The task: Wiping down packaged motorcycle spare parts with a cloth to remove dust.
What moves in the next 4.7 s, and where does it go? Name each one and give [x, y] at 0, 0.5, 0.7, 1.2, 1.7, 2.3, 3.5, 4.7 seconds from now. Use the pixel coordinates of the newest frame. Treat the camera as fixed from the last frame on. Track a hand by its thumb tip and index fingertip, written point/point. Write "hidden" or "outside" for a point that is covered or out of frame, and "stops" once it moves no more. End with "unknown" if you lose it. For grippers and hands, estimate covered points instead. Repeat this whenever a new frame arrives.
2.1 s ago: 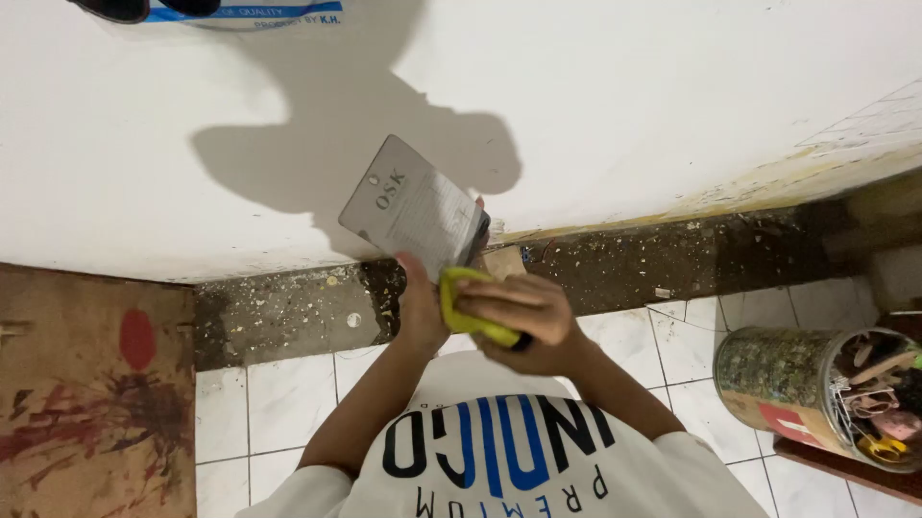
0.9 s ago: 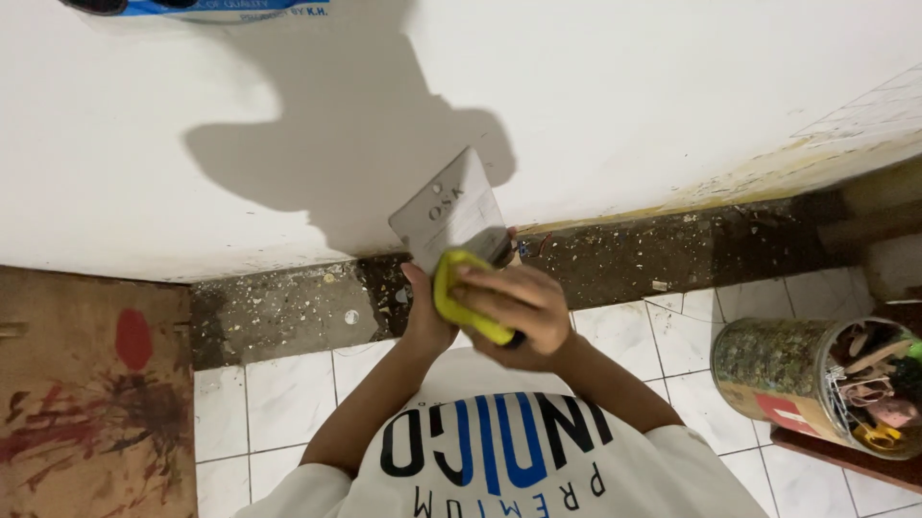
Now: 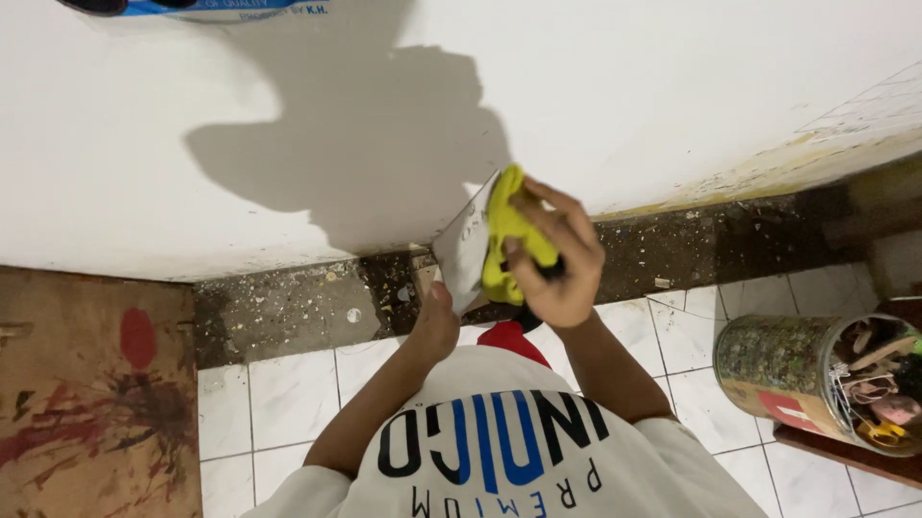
blue OSK brake pad package: [468, 242] [475, 249] [493, 225] [462, 239] [483, 253] [483, 243] [466, 238] [522, 184]
yellow cleaning cloth: [513, 237] [517, 235] [477, 280] [523, 242] [574, 239] [530, 303] [501, 259] [541, 281]
left hand: [429, 302]/[458, 284] [439, 286]/[481, 276] [461, 291]/[496, 263] [467, 293]/[422, 239] [448, 249]/[484, 235] [468, 257]/[430, 207] [449, 267]/[459, 238] [442, 46]/[468, 22]
right hand: [509, 239]/[508, 205] [519, 238]/[520, 199] [472, 309]/[470, 276] [517, 228]/[518, 199] [572, 225]/[578, 200] [533, 267]/[526, 253] [503, 261]/[500, 235] [542, 232]/[531, 235]

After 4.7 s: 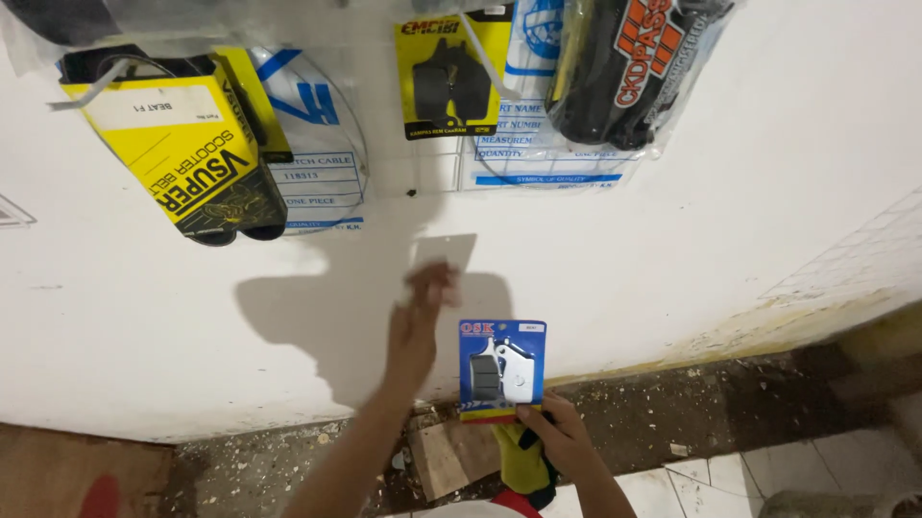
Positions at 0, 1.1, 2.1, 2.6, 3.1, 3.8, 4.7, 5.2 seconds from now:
blue OSK brake pad package: [501, 370] [530, 378] [499, 230] [436, 204] [425, 177] [418, 94] hidden hidden
yellow cleaning cloth: [524, 460] [538, 462] [495, 374] [464, 354] [457, 324] [433, 277] [472, 453] [465, 476]
yellow and black brake pad package: [452, 75] [455, 136] [198, 387] [240, 397] [266, 379] [307, 371] [442, 419] [447, 428]
left hand: [431, 289]/[450, 269] [434, 183]/[432, 153] [219, 424]/[225, 380] [252, 435]/[230, 394] [268, 415]/[248, 373] [306, 408]/[303, 372] [392, 456]/[447, 422] [426, 462]/[450, 422]
right hand: [523, 412]/[513, 414] [549, 426]/[535, 420] [519, 314]/[502, 303] [477, 287]/[462, 293] [466, 253]/[449, 265] [433, 228]/[416, 219] [465, 470]/[463, 445] [460, 501]/[454, 469]

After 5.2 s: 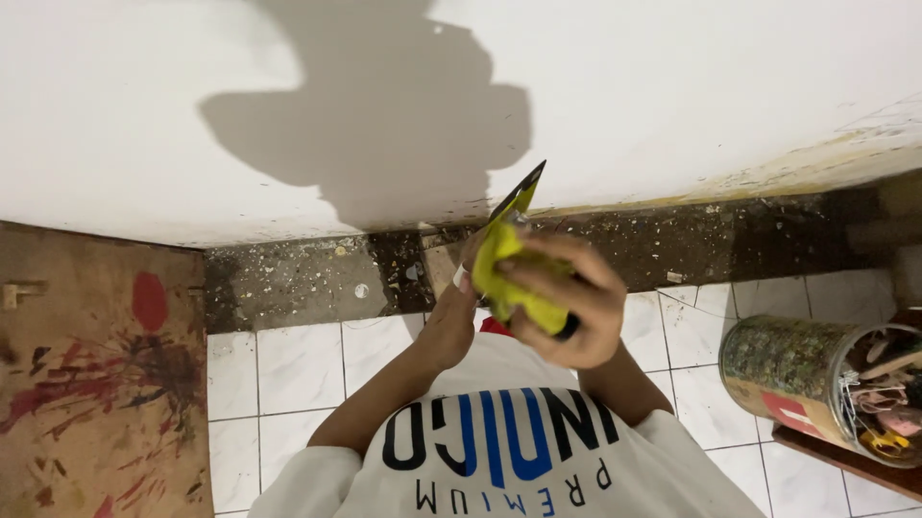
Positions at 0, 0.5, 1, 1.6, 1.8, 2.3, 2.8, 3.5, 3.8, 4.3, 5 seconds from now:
yellow cleaning cloth: [514, 281] [534, 251] [536, 248] [541, 250] [539, 246] [506, 295] [528, 262] [508, 274] [501, 290] [524, 247] [538, 255]
yellow and black brake pad package: [500, 227] [495, 229] [484, 236] [504, 233] [481, 229] [480, 221] [488, 223] [501, 216] [491, 208] [503, 216] [492, 217]
left hand: [470, 263]/[497, 225] [458, 274]/[481, 227] [446, 270]/[478, 238] [471, 265]/[494, 226] [437, 273]/[471, 247] [477, 290]/[463, 251] [466, 270]/[484, 262] [488, 272]/[483, 222] [453, 246]/[496, 202] [470, 244]/[489, 222] [479, 279]/[466, 249]
right hand: [506, 305]/[504, 273] [527, 252]/[521, 220] [531, 250]/[528, 216] [535, 254]/[535, 223] [533, 260]/[531, 221] [517, 313]/[496, 291] [529, 278]/[518, 250] [510, 290]/[496, 261] [504, 305]/[490, 283] [522, 268]/[512, 235] [536, 275]/[524, 244]

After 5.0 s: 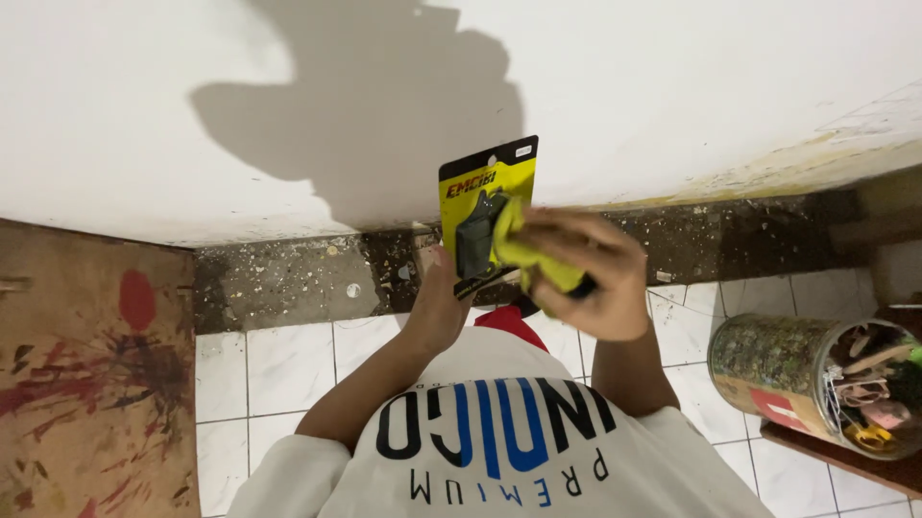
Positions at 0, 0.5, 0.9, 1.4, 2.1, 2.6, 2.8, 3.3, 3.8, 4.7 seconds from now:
yellow cleaning cloth: [530, 250] [526, 243] [529, 240] [516, 282] [551, 237] [576, 241] [576, 251] [584, 245] [588, 238] [566, 246]
yellow and black brake pad package: [484, 216] [480, 218] [483, 219] [466, 207] [491, 230] [500, 233] [506, 236] [505, 235] [514, 235] [503, 228]
left hand: [472, 278]/[459, 248] [462, 232]/[463, 255] [468, 230]/[475, 230] [416, 233]/[479, 201] [448, 268]/[482, 248] [440, 265]/[474, 249] [456, 267]/[474, 260] [447, 255]/[490, 246] [469, 279]/[499, 233] [455, 270]/[487, 237]
right hand: [529, 270]/[517, 239] [526, 261]/[517, 232] [525, 258]/[516, 230] [519, 297]/[501, 276] [541, 252]/[537, 220] [575, 249]/[564, 230] [581, 256]/[563, 237] [584, 245]/[575, 224] [583, 225]/[567, 195] [557, 236]/[541, 199]

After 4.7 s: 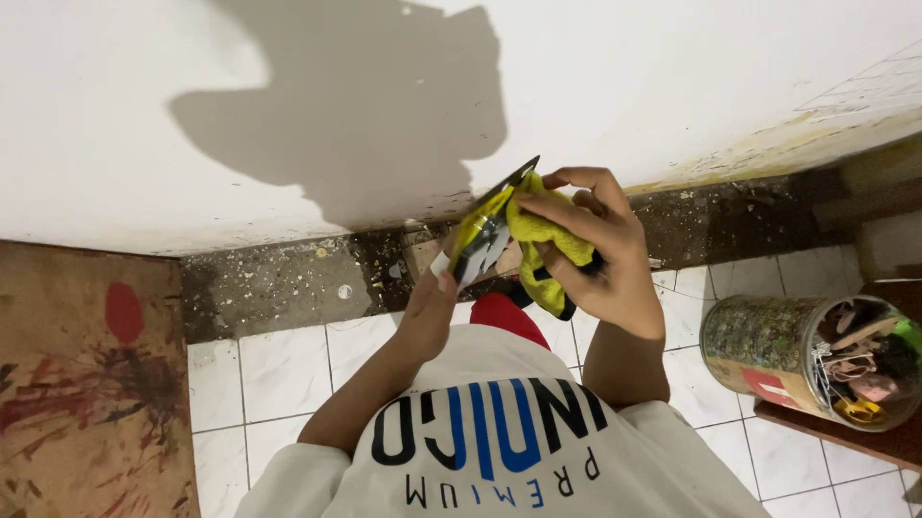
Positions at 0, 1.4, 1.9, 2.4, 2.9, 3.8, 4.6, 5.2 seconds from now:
yellow cleaning cloth: [547, 242] [528, 242] [489, 271] [476, 273] [499, 273] [525, 237] [501, 271] [517, 227]
yellow and black brake pad package: [487, 226] [457, 215] [454, 213] [449, 210] [462, 218] [463, 218] [457, 213] [474, 220]
left hand: [440, 270]/[472, 235] [393, 244]/[446, 213] [398, 237]/[456, 211] [387, 241]/[460, 207] [389, 250]/[468, 218] [404, 251]/[463, 222] [397, 244]/[457, 215] [421, 243]/[472, 225]
right hand: [539, 233]/[520, 196] [522, 254]/[514, 223] [494, 292]/[477, 263] [483, 299]/[467, 275] [502, 293]/[486, 268] [516, 241]/[507, 216] [504, 288]/[487, 267] [516, 244]/[505, 212]

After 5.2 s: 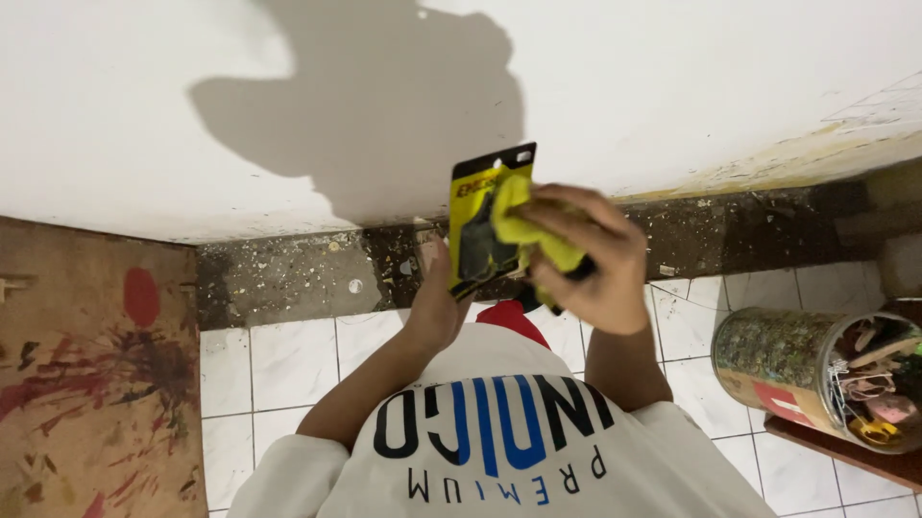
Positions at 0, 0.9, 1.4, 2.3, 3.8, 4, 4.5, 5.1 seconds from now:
yellow cleaning cloth: [530, 230] [532, 227] [525, 225] [510, 241] [533, 232] [513, 261] [521, 247] [502, 280]
yellow and black brake pad package: [487, 222] [486, 222] [481, 218] [477, 215] [467, 206] [456, 203] [465, 206] [434, 198]
left hand: [433, 242]/[484, 226] [424, 238]/[487, 222] [415, 231]/[478, 208] [415, 238]/[479, 216] [412, 233]/[467, 204] [408, 230]/[459, 200] [424, 236]/[471, 210] [397, 215]/[458, 206]
right hand: [528, 247]/[519, 215] [529, 240]/[522, 206] [516, 242]/[512, 209] [501, 257]/[490, 228] [529, 234]/[519, 213] [510, 267]/[500, 244] [516, 255]/[510, 229] [502, 307]/[492, 274]

